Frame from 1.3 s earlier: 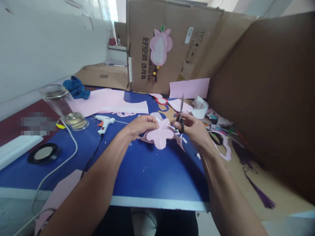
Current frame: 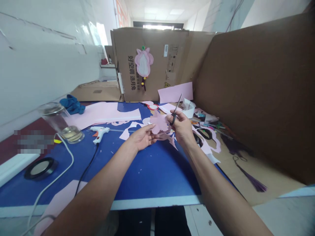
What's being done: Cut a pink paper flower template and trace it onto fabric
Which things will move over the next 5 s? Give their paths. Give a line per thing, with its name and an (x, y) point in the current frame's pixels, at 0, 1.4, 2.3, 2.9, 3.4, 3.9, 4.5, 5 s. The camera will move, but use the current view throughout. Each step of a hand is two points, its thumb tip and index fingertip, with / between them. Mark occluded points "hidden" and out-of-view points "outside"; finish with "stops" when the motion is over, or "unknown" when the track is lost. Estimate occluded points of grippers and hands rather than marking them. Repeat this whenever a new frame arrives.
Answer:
pink paper flower cutout: (159, 123) (148, 123) (149, 124) (150, 124) (151, 125) (154, 125) (160, 127) (162, 127)
black-handled scissors: (175, 114) (162, 117) (172, 124) (165, 130) (165, 130) (165, 130) (166, 128) (166, 128)
left hand: (156, 124)/(157, 127) (147, 118)/(145, 116) (147, 119)/(146, 117) (147, 120)/(145, 116) (148, 120)/(147, 116) (150, 120)/(151, 117) (154, 123)/(154, 122) (157, 123)/(155, 123)
right hand: (165, 116)/(170, 112) (160, 115)/(156, 120) (172, 125)/(167, 127) (167, 131)/(161, 136) (166, 130)/(162, 135) (166, 130)/(162, 134) (165, 129)/(165, 134) (164, 130)/(162, 133)

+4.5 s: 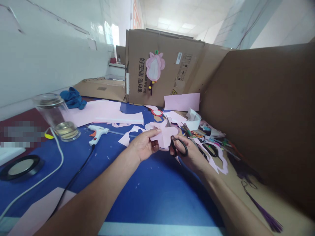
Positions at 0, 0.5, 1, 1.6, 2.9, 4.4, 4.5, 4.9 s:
pink paper flower cutout: (166, 136) (168, 137) (169, 137) (170, 138) (173, 136) (170, 137) (167, 138) (164, 140)
left hand: (160, 131)/(160, 130) (163, 132)/(161, 131) (163, 131)/(160, 130) (167, 133)/(163, 135) (167, 136)/(164, 141) (165, 133)/(166, 135) (165, 133)/(165, 134) (163, 132)/(163, 133)

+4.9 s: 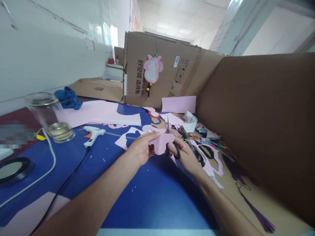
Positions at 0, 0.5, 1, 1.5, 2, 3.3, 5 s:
pink paper flower cutout: (161, 142) (159, 142) (158, 142) (156, 141) (153, 141) (151, 142) (155, 132)
left hand: (160, 134)/(160, 134) (160, 132)/(158, 134) (160, 131)/(156, 133) (157, 131)/(153, 132) (156, 130)/(151, 132) (155, 133)/(150, 135) (156, 130)/(152, 129)
right hand: (168, 144)/(164, 149) (167, 144)/(163, 148) (167, 144)/(163, 148) (165, 146)/(164, 150) (163, 149)/(162, 148) (164, 150)/(161, 149) (169, 141)/(165, 146)

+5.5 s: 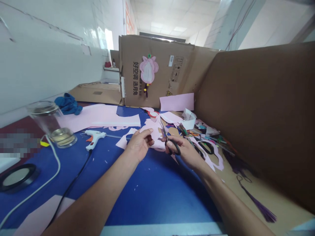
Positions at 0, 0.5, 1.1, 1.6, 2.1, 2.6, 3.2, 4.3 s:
pink paper flower cutout: (152, 132) (150, 132) (147, 132) (147, 132) (147, 132) (147, 132) (147, 132) (147, 136)
black-handled scissors: (167, 139) (166, 141) (165, 142) (165, 143) (165, 144) (165, 144) (165, 144) (163, 146)
right hand: (164, 143)/(161, 144) (163, 146)/(160, 146) (161, 148)/(160, 148) (161, 150)/(159, 148) (160, 151)/(160, 150) (160, 151)/(160, 153) (161, 150)/(160, 151) (160, 153)/(162, 156)

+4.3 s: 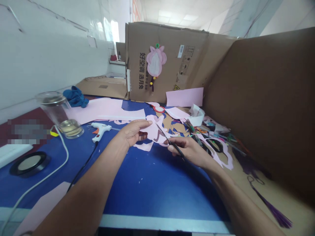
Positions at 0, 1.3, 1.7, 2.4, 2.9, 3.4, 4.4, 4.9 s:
pink paper flower cutout: (152, 130) (152, 132) (153, 132) (156, 132) stops
left hand: (154, 123)/(151, 123) (156, 126)/(152, 127) (157, 126)/(152, 127) (159, 126)/(157, 125) stops

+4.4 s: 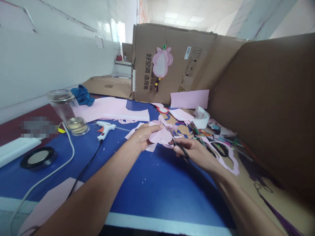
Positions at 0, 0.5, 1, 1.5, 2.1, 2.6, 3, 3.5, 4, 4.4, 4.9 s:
right hand: (171, 148)/(169, 149) (170, 148)/(168, 148) (170, 148)/(169, 149) (169, 150)/(172, 150) (169, 147)/(175, 153) (169, 146)/(176, 153) (168, 146)/(176, 153) (168, 146)/(175, 153) stops

